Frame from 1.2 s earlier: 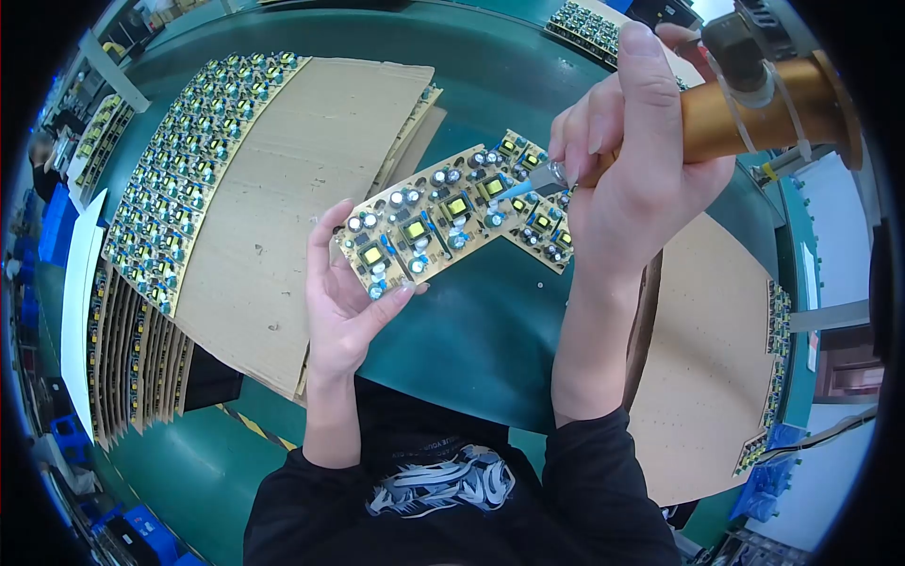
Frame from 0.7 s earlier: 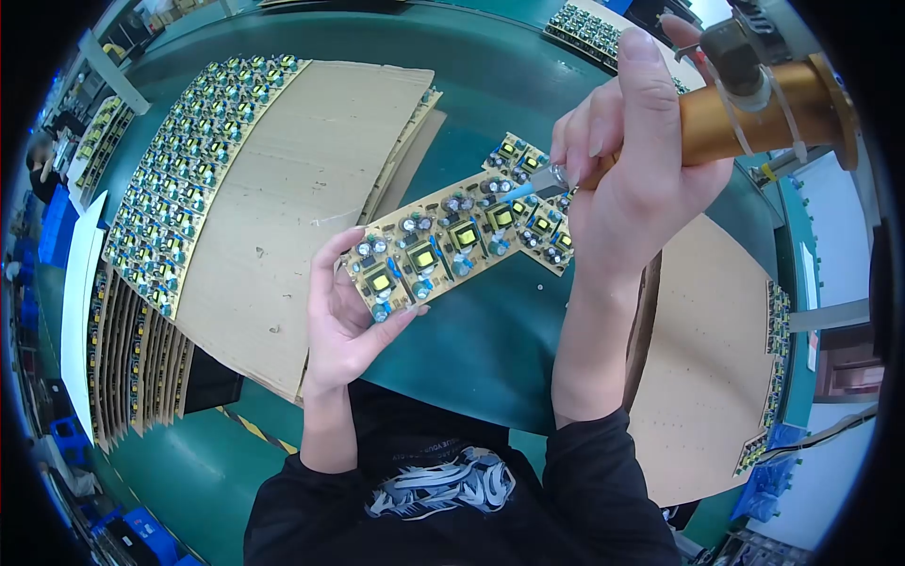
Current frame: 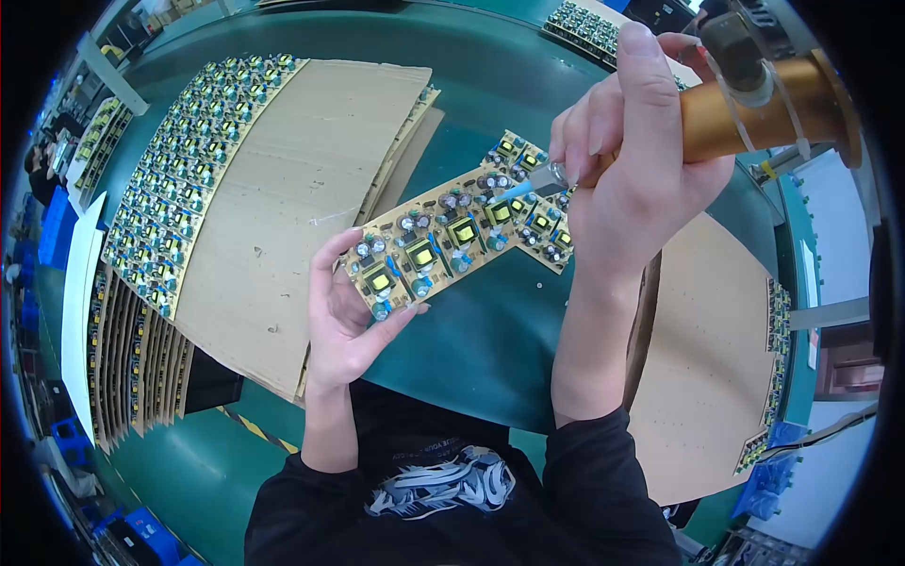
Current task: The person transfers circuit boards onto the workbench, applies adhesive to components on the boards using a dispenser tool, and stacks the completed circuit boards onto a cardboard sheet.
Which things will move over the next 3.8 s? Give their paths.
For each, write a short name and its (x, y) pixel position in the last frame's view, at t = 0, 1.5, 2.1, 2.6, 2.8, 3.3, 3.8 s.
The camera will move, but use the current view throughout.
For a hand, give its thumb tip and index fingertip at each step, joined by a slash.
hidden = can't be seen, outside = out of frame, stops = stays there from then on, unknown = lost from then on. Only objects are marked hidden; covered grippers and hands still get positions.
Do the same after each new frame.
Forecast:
orange adhesive dispenser with blue tip: (713, 122) (708, 129) (708, 136) (706, 135) (707, 133) (703, 144) (704, 146)
circuit board strip with four yellow transformers: (437, 241) (462, 232) (493, 218) (488, 220) (490, 220) (508, 211) (507, 213)
left hand: (411, 311)/(358, 224) (436, 301)/(389, 213) (468, 284)/(422, 193) (467, 283)/(421, 195) (468, 282)/(423, 195) (487, 268)/(451, 181) (488, 269)/(452, 182)
right hand: (644, 38)/(643, 32) (629, 37)/(636, 18) (624, 43)/(635, 20) (625, 45)/(636, 24) (607, 23)/outside (602, 39)/(625, 9) (615, 43)/(632, 13)

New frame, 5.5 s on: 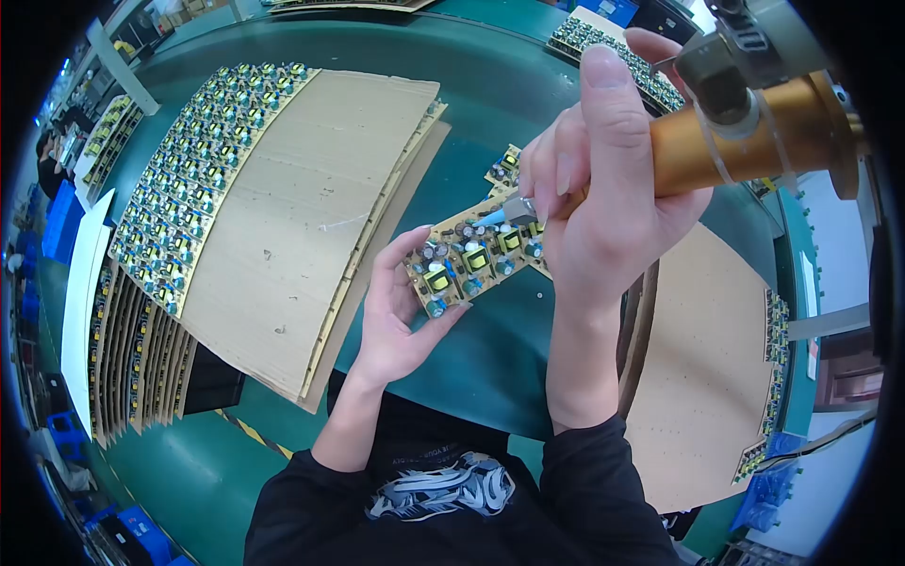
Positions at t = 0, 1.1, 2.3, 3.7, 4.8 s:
orange adhesive dispenser with blue tip: (687, 150) (691, 144) hidden (693, 136) (704, 129)
circuit board strip with four yellow transformers: (488, 248) (469, 259) (445, 270) (378, 331) (384, 79)
left hand: (463, 310)/(424, 228) (440, 323)/(388, 243) (417, 335)/(359, 260) (389, 364)/(348, 302) (468, 248)/(498, 201)

